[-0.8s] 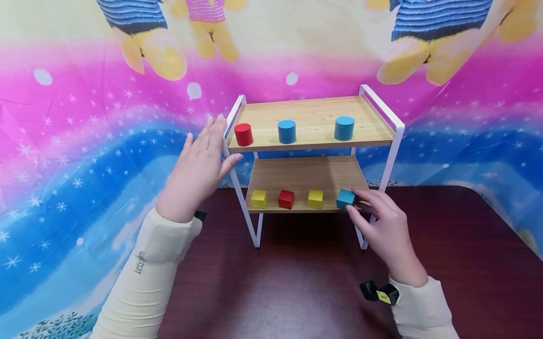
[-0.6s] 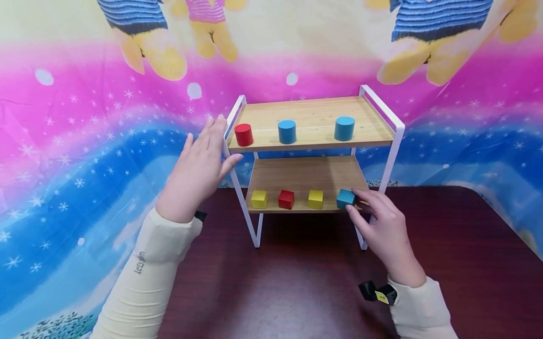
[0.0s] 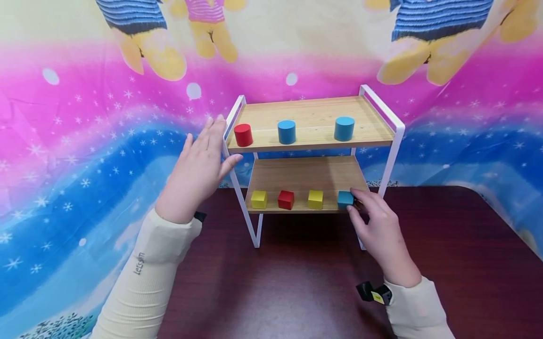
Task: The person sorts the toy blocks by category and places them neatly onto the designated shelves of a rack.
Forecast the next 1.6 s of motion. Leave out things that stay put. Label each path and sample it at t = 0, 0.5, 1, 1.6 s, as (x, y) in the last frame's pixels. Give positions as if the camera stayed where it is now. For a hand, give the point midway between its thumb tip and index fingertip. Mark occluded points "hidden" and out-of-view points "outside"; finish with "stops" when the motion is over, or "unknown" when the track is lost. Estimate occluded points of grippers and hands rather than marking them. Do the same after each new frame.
right hand: (354, 200) (354, 199) (354, 199) (372, 195)

